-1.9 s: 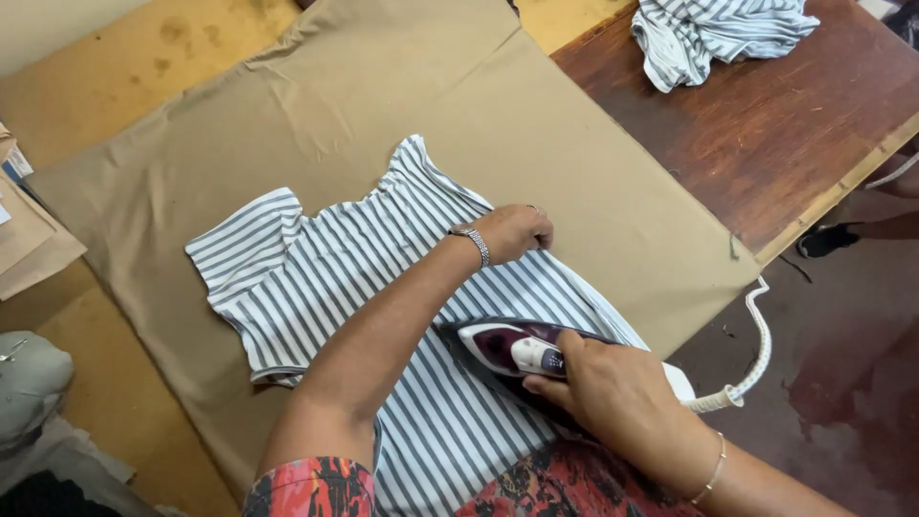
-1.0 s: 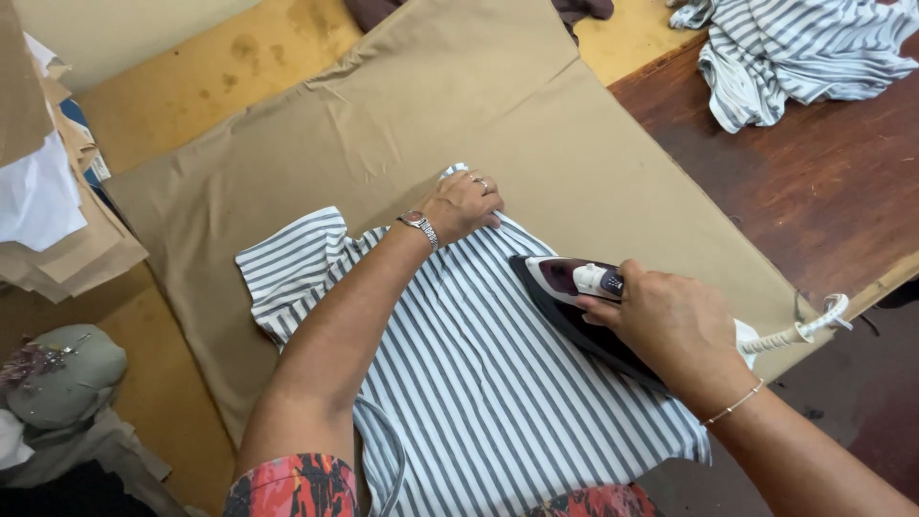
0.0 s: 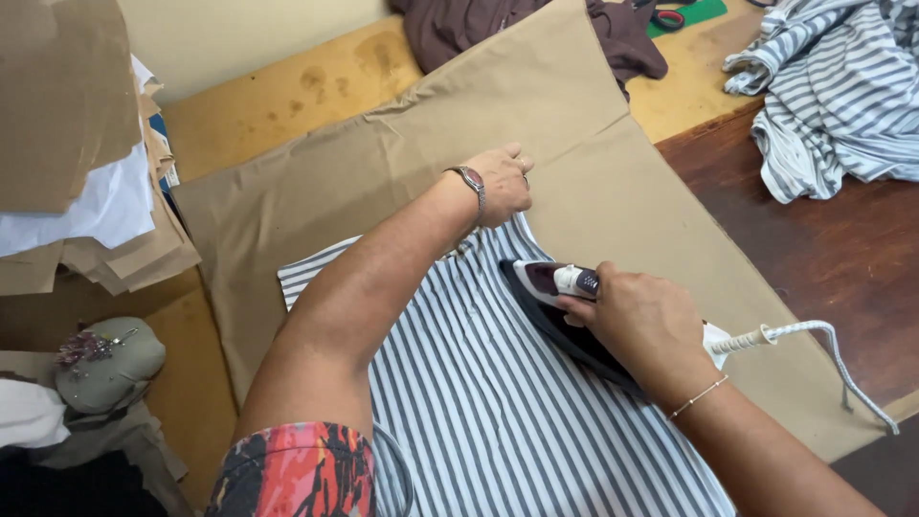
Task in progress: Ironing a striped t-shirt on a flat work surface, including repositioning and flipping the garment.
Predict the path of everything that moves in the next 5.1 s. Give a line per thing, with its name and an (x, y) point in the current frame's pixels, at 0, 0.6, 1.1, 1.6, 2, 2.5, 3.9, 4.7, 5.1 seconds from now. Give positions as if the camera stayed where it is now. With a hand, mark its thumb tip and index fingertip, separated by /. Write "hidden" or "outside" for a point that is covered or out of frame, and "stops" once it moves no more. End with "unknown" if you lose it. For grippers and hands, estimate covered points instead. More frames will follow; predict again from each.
purple and white iron: (589, 317) (560, 251) (543, 247) (514, 232) (499, 230) (514, 232) (484, 258) (449, 281) (538, 242)
gray and white striped t-shirt: (510, 388) (500, 380) (485, 391) (481, 394) (482, 400) (475, 396) (444, 412) (459, 411) (448, 412)
left hand: (509, 210)/(510, 210) (485, 190)/(481, 185) (367, 272)/(357, 281) (369, 275)/(351, 289) (371, 275)/(354, 289) (366, 282)/(347, 285) (281, 335)/(284, 359) (256, 339)/(265, 348) (253, 341)/(264, 354)
right hand: (565, 308)/(612, 296) (537, 226)/(584, 221) (523, 220)/(568, 210) (495, 203)/(540, 190) (474, 208)/(512, 187) (494, 232)/(531, 208) (462, 261)/(501, 228) (417, 286)/(453, 246) (522, 240)/(553, 205)

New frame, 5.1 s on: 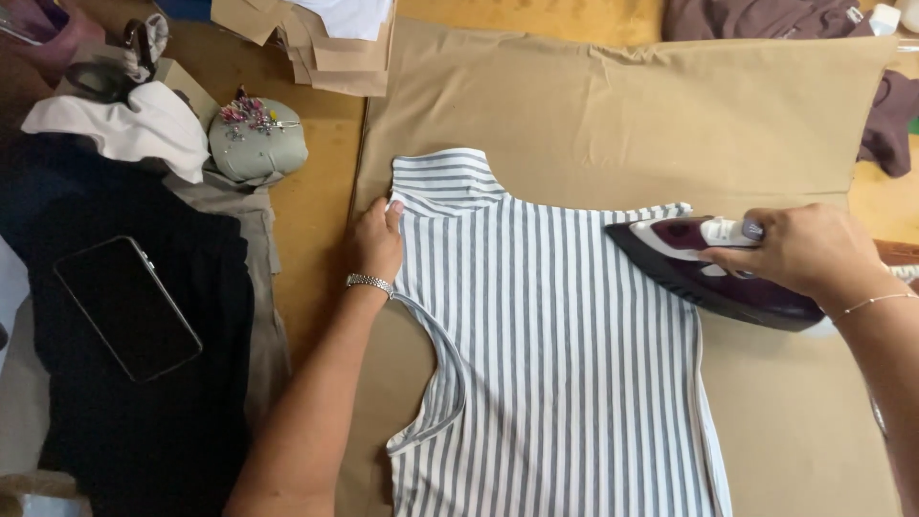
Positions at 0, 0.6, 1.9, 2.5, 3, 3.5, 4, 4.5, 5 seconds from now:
purple and white iron: (721, 267) (475, 257) (706, 274) (598, 374) (719, 419) outside (764, 443) (862, 348) (912, 383)
gray and white striped t-shirt: (553, 366) (547, 368) (554, 379) (554, 379) (554, 379) (554, 379) (554, 379) (554, 379) (559, 402)
left hand: (396, 202)/(394, 219) (422, 288)/(390, 273) (493, 267)/(467, 219) (476, 250)/(468, 216) (483, 255)/(465, 216) (489, 263)/(468, 218) (491, 267)/(469, 218) (524, 257)/(495, 232) (673, 243)/(661, 233)
right hand: (713, 256)/(756, 241) (451, 255)/(482, 226) (685, 241)/(739, 246) (561, 366)/(599, 358) (692, 379)/(740, 399) (735, 504)/outside (739, 407)/(798, 450) (836, 294)/outside outside

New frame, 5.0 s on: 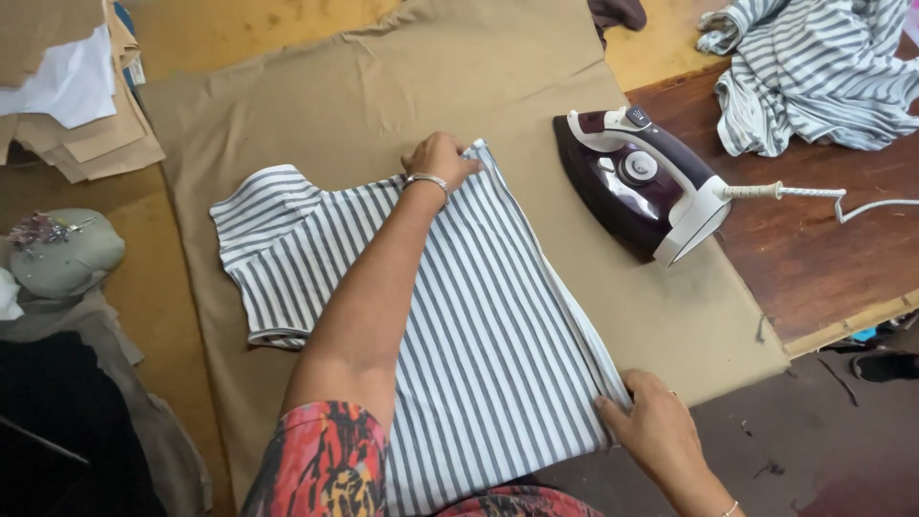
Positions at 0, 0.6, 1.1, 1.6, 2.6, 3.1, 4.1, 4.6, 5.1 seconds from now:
purple and white iron: (639, 181) (639, 181) (639, 181) (639, 181) (492, 268) (630, 328) (561, 384) (516, 393) (471, 406)
gray and white striped t-shirt: (438, 345) (357, 382) (127, 48) (396, 292) (379, 305) (379, 306) (405, 325) (380, 320) (363, 321)
left hand: (481, 167)/(471, 163) outside outside (231, 497)/(261, 484) (509, 389)/(510, 378) (467, 382)/(483, 386) (416, 428)/(427, 428) (355, 447)/(369, 441) (313, 471)/(327, 454)
right hand: (600, 399)/(620, 404) (729, 200)/(721, 183) (721, 134)/(677, 102) (633, 358)/(613, 346) (494, 253)/(520, 225) (659, 334)/(667, 296) (570, 370)/(574, 322) (531, 377)/(544, 332) (493, 394)/(494, 341)

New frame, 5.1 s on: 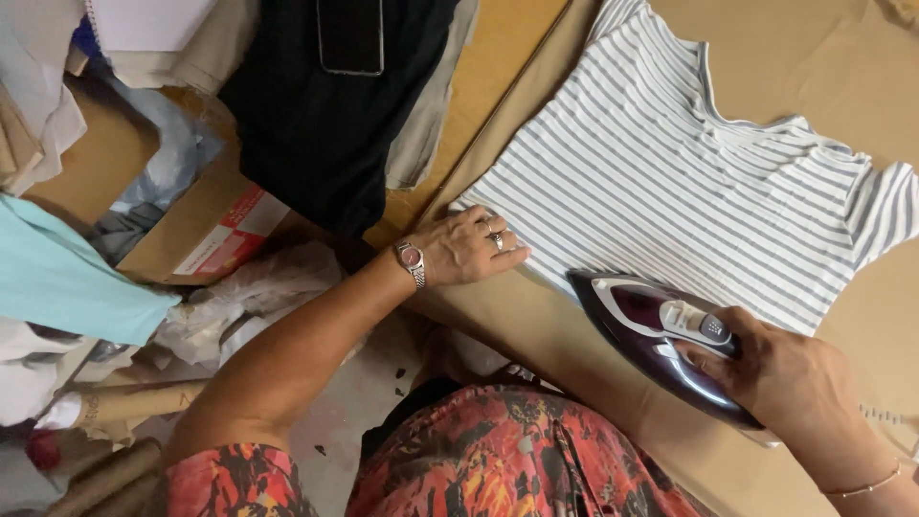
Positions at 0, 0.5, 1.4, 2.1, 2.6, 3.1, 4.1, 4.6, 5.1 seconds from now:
purple and white iron: (678, 342) (614, 302) (567, 270) (591, 171) (594, 132) (539, 225) (632, 295) (545, 244) (665, 338)
gray and white striped t-shirt: (682, 201) (672, 202) (679, 213) (680, 211) (672, 201) (683, 191) (660, 200) (671, 206) (676, 213)
left hand: (498, 248)/(524, 249) (454, 204)/(452, 214) (562, 81)/(544, 100) (559, 58)/(560, 42) (469, 200)/(476, 186) (463, 216)/(445, 205) (447, 211)/(434, 204) (457, 199)/(451, 184) (526, 317)/(527, 240)
right hand: (685, 352)/(725, 324) (619, 304)/(663, 287) (566, 276)/(604, 256) (591, 156)/(636, 155) (594, 99)/(645, 116) (540, 226)/(576, 207) (644, 310)/(670, 281) (549, 253)/(577, 230) (674, 354)/(706, 337)

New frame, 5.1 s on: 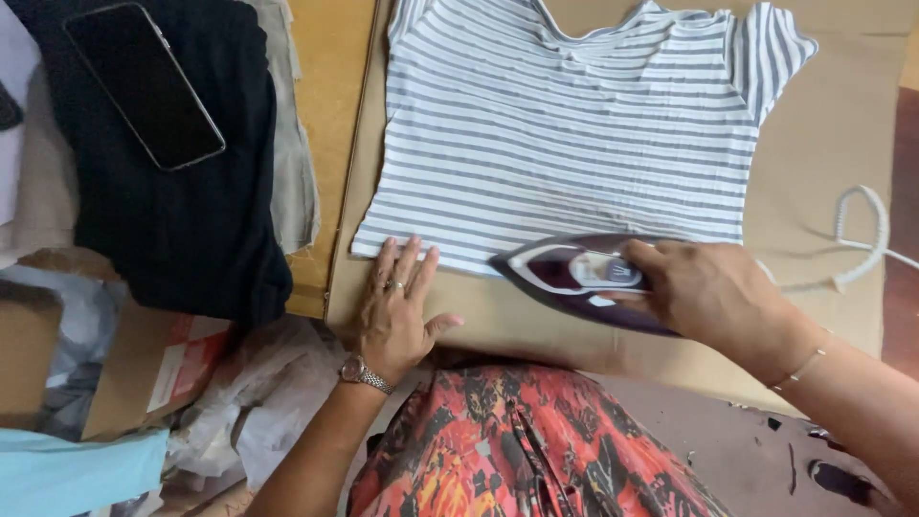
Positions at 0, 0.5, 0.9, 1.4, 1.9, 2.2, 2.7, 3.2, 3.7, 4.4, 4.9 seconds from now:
purple and white iron: (603, 281) (744, 313) (760, 313) (689, 203) (779, 279) (767, 292) (706, 258) (725, 190) (743, 168) (742, 58) (732, 52)
left hand: (462, 325)/(434, 249) (472, 326)/(450, 256) (530, 340)/(521, 274) (528, 335)/(521, 274) (523, 330)/(517, 279) (521, 332)/(514, 279) (515, 285)/(511, 250) (637, 29)/(638, 23) (729, 12)/(708, 20) (657, 4)/(652, 9) outside
right hand: (613, 297)/(637, 266) (764, 328)/(785, 296) (776, 328)/(805, 300) (696, 204)/(742, 188) (782, 274)/(817, 257) (776, 311)/(804, 276) (718, 262)/(739, 236) (735, 183)/(771, 181) (760, 152)/(796, 166) (764, 18)/(796, 35) (760, 10)/(800, 21)

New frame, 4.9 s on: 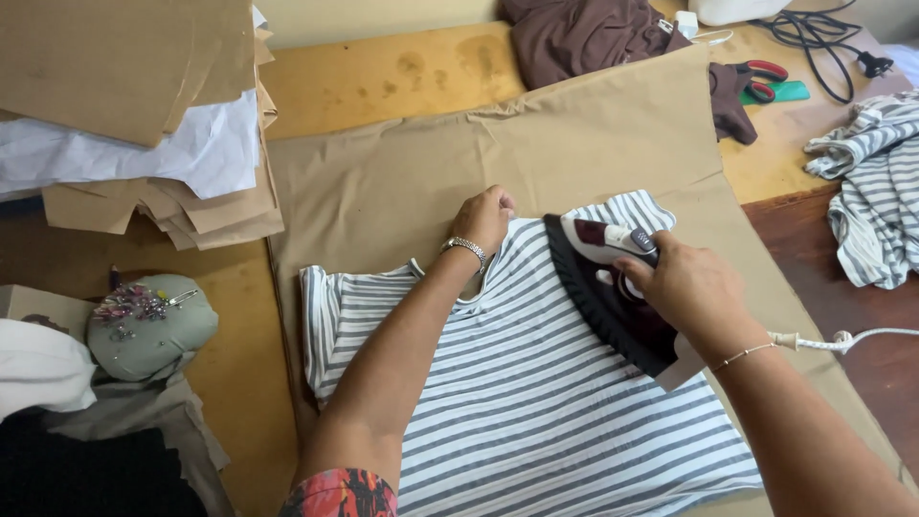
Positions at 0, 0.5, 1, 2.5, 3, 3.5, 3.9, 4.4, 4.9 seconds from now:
purple and white iron: (620, 287) (592, 282) (575, 280) (429, 318) (495, 382) (469, 406) (421, 382) (517, 415) (477, 473)
gray and white striped t-shirt: (524, 373) (515, 374) (520, 376) (512, 381) (498, 421) (519, 408) (519, 395) (510, 413) (519, 411)
left hand: (509, 213)/(511, 210) (511, 236)/(503, 216) (488, 246)/(475, 231) (282, 292)/(267, 289) (321, 440)/(306, 440) (365, 437)/(339, 468) (363, 432)/(351, 463) (322, 441)/(322, 413) (342, 389)/(337, 371)
right hand: (625, 259)/(658, 246) (594, 254)/(625, 242) (576, 257)/(608, 245) (412, 301)/(442, 274) (478, 366)/(528, 341) (456, 395)/(496, 363) (402, 365)/(436, 325) (510, 407)/(529, 365) (473, 476)/(485, 432)

